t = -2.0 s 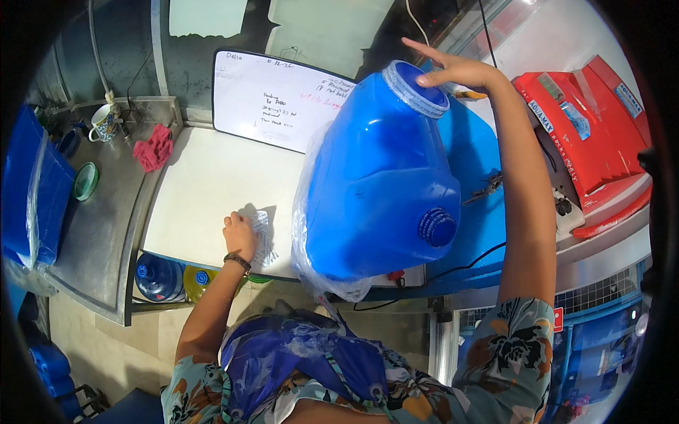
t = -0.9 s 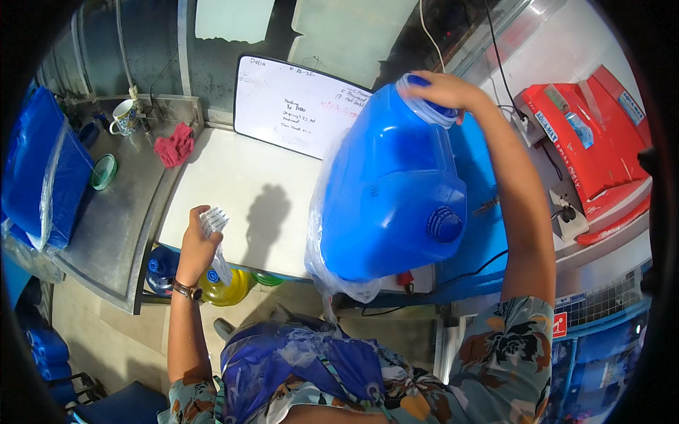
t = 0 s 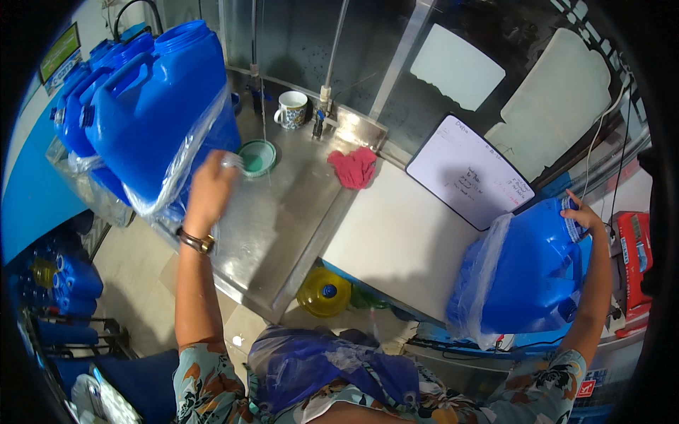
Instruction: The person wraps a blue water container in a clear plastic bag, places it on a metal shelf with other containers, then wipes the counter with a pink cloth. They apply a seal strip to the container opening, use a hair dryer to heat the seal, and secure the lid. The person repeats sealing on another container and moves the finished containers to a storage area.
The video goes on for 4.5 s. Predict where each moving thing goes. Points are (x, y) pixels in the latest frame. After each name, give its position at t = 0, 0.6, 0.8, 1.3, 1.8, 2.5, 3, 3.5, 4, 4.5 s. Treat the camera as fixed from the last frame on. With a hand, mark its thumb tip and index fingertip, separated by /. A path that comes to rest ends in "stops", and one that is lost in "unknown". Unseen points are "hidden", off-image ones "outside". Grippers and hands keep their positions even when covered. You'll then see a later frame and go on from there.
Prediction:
white printed seal strip: (228, 164) (361, 225) (361, 219) stops
blue water container with green lid: (168, 122) (168, 122) (168, 122) (173, 122) (176, 120) (186, 128) (179, 153) (145, 167) stops
green screw lid: (256, 158) (256, 158) (256, 158) (256, 158) (270, 184) (278, 201) (311, 174) (323, 178) (301, 235) (271, 134)
translucent white inner cap: hidden hidden hidden hidden hidden hidden hidden hidden (308, 241) (173, 68)
left hand: (231, 167)/(229, 156) (360, 197)/(350, 194) (208, 73)/(205, 78) (154, 47)/(146, 57) (160, 48)/(151, 53) (171, 59)/(162, 61) (158, 91)/(158, 85) (196, 244)/(203, 228) (317, 283)/(310, 271) (164, 91)/(169, 85)
right hand: (562, 217)/(565, 187) (565, 221)/(571, 196) (512, 183)/(527, 149) (328, 118)/(323, 117) (265, 210)/(262, 195) (281, 192)/(284, 164) (313, 163)/(325, 152) (353, 184)/(343, 170) (337, 241)/(307, 214) (253, 176)/(288, 73)

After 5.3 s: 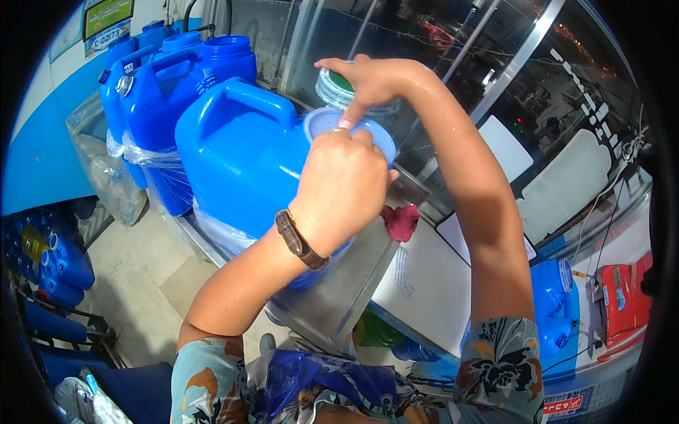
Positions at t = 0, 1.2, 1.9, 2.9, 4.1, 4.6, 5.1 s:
blue water container with green lid: (260, 170) (284, 208) (438, 266) (497, 289) (497, 281) (492, 292) (492, 292)
green screw lid: (348, 89) (385, 171) (520, 265) (532, 229) stops
left hand: (388, 180)/(364, 166) (173, 138)/(186, 137) (311, 207)/(320, 195) (496, 326)/(483, 293) (466, 331)/(461, 282) (441, 384)/(445, 389) outside
right hand: (346, 133)/(317, 65) (366, 200)/(333, 111) (502, 275)/(513, 232) (518, 237)/(519, 206) (513, 301)/(529, 288) (470, 421)/(488, 417) unknown

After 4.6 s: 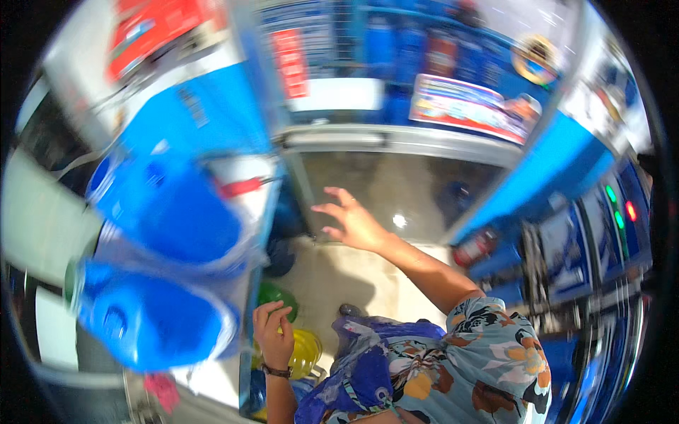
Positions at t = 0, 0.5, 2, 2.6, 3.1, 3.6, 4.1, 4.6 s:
red heat gun: (231, 188) (231, 188) (214, 192) (229, 186) stops
glass door with PULL sign: (398, 117) (398, 117) (394, 121) (394, 138) (416, 181) (482, 243) (507, 235) (507, 235)
left hand: (282, 319)/(287, 311) (404, 245)/(411, 237) (252, 195)/(237, 186) (262, 157)/(230, 146) (286, 250)/(257, 239) (395, 390)/(382, 375) (409, 388)/(426, 383) (369, 245)/(373, 235)
right hand: (327, 232)/(315, 207) (600, 242)/(603, 232) (324, 151)/(322, 139) (329, 192)/(324, 177) (370, 278)/(358, 269) (323, 380)/(311, 369) (391, 326)/(391, 319) (402, 208)/(395, 197)

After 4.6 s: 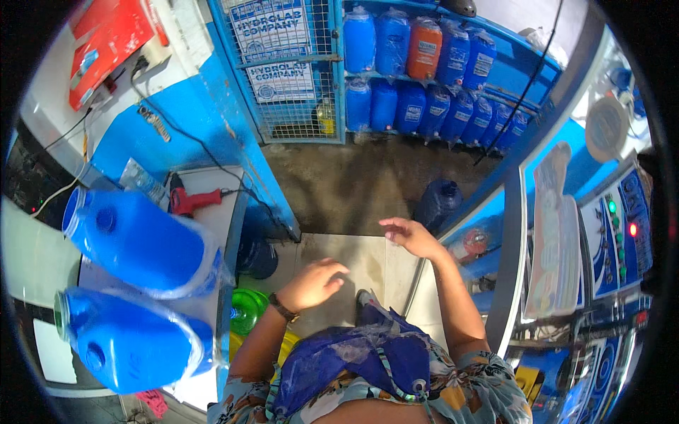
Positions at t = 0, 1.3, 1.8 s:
left hand: (342, 284)/(348, 272) (259, 109)/(257, 105) (194, 114)/(190, 111)
right hand: (386, 238)/(379, 224) (268, 98)/(260, 101) (211, 91)/(204, 97)

